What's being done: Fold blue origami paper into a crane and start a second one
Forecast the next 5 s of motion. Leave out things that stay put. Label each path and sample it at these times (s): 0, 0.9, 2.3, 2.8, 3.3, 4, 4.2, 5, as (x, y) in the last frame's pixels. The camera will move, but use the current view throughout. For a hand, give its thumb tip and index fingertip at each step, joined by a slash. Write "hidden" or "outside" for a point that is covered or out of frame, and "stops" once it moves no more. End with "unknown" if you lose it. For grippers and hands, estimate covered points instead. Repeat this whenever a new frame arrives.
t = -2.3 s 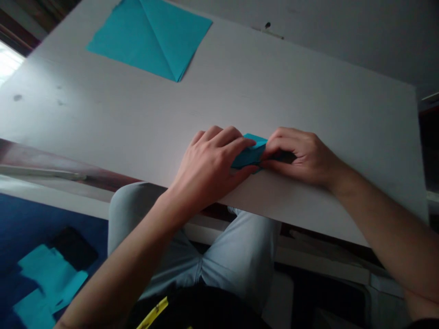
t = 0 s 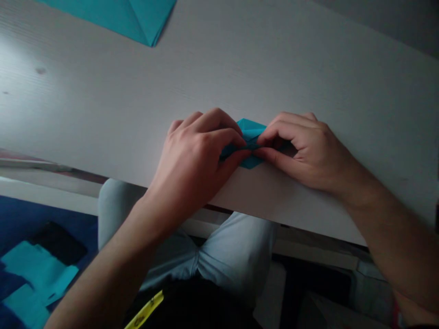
partly folded blue origami crane: (251, 143) (249, 143) (244, 144) (247, 144) (252, 143) (259, 146) (253, 156) (238, 176)
left hand: (241, 147)/(243, 150) (232, 149)/(240, 151) (225, 148)/(217, 153) (231, 145)/(239, 128) (239, 145)/(246, 135) (253, 188)/(254, 145) (249, 199)/(258, 154) (233, 201)/(238, 180)
right hand: (259, 147)/(250, 154) (261, 146)/(256, 152) (256, 148)/(259, 148) (251, 146)/(257, 147) (262, 147)/(262, 130) (278, 139)/(263, 125) (272, 151)/(251, 141) (261, 204)/(239, 191)

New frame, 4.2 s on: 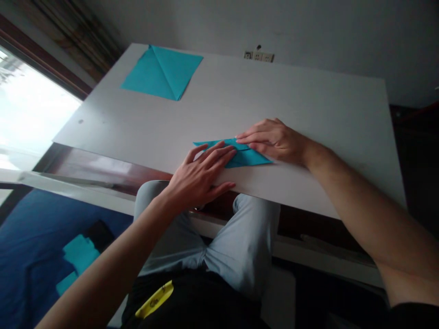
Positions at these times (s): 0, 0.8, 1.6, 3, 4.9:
partly folded blue origami crane: (237, 154) (228, 168) (239, 126) (242, 144) (235, 138)
left hand: (236, 183)/(240, 152) (226, 188)/(229, 173) (234, 134)/(230, 111) (232, 134)/(236, 131) unknown
right hand: (249, 149)/(236, 145) (245, 187)/(228, 178) (241, 130)/(259, 108) (246, 134)/(250, 133) (247, 135)/(238, 131)

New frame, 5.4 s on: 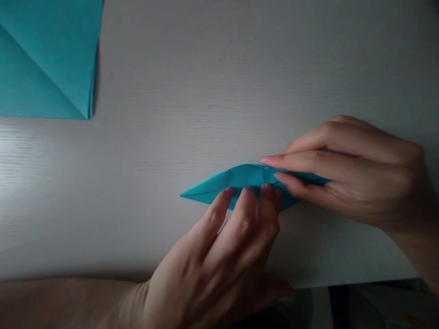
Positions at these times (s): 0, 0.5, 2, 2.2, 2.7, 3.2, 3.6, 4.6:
right hand: (275, 172)/(256, 167) (276, 179)/(270, 180) (286, 182)/(262, 190) (285, 182)/(263, 186) (281, 185)/(264, 174) (285, 190)/(269, 169) (289, 205)/(275, 173) (287, 205)/(284, 172)

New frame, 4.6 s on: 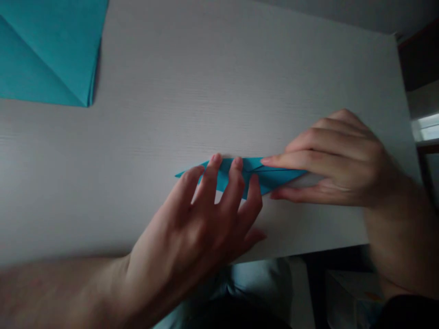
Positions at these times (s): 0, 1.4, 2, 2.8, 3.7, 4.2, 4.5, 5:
partly folded blue origami crane: (248, 175) (256, 150) (255, 152) (255, 146) (255, 144) stops
left hand: (251, 219)/(257, 180) (242, 164)/(245, 166) (238, 166)/(248, 161) (239, 154)/(248, 159) (234, 141)/(229, 147) (240, 145)/(230, 145) (237, 144)/(229, 145) (234, 144)/(229, 143)
right hand: (271, 191)/(268, 161) (263, 170)/(254, 170) (258, 176)/(261, 165) (264, 157)/(253, 161) (267, 153)/(270, 156) (264, 153)/(266, 150) (268, 148)/(265, 147) (269, 149)/(268, 147)

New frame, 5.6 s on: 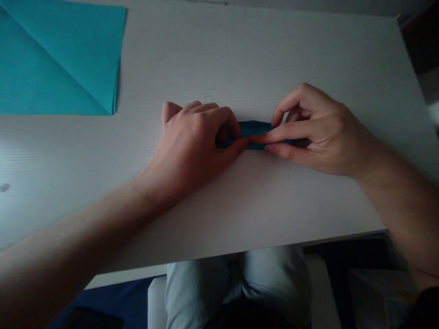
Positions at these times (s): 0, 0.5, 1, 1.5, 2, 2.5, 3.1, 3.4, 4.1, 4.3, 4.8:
partly folded blue origami crane: (254, 133) (251, 133) (243, 135) (240, 132) (241, 135) (245, 135) (253, 139) (250, 137) (223, 26) outside (218, 62)
left hand: (236, 137)/(233, 138) (237, 137)/(229, 138) (221, 139)/(212, 141) (217, 138)/(218, 130) (211, 138)/(206, 133) (216, 134)/(204, 128) (226, 149)/(246, 140) (236, 146)/(233, 141) (217, 3)/(191, 60) outside/(197, 52) (237, 65)/(199, 83)
right hand: (269, 148)/(254, 147) (272, 158)/(255, 153) (270, 158)/(251, 153) (266, 155)/(239, 151) (279, 160)/(258, 158) (292, 169)/(274, 161) (271, 148)/(262, 123) (259, 143)/(256, 121) outside/(273, 15) (214, 52)/(243, 57) (212, 73)/(242, 76)

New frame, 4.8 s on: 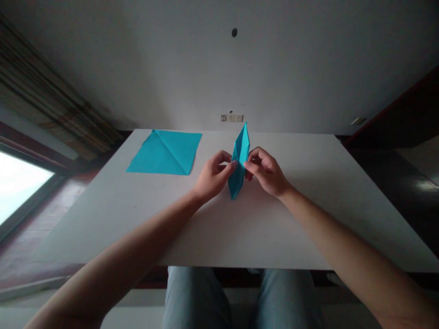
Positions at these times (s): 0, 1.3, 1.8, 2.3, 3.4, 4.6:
partly folded blue origami crane: (239, 162) (239, 157) (240, 157) (241, 156) (244, 153) (246, 151)
left hand: (247, 164)/(231, 166) (246, 164)/(227, 155) (240, 159)/(227, 155) (244, 168)/(233, 155) (243, 161)/(228, 152) (246, 162)/(238, 159)
right hand: (238, 168)/(249, 165) (240, 166)/(246, 162) (241, 165)/(244, 159) (239, 167)/(245, 156) (242, 161)/(249, 163) (237, 166)/(248, 167)

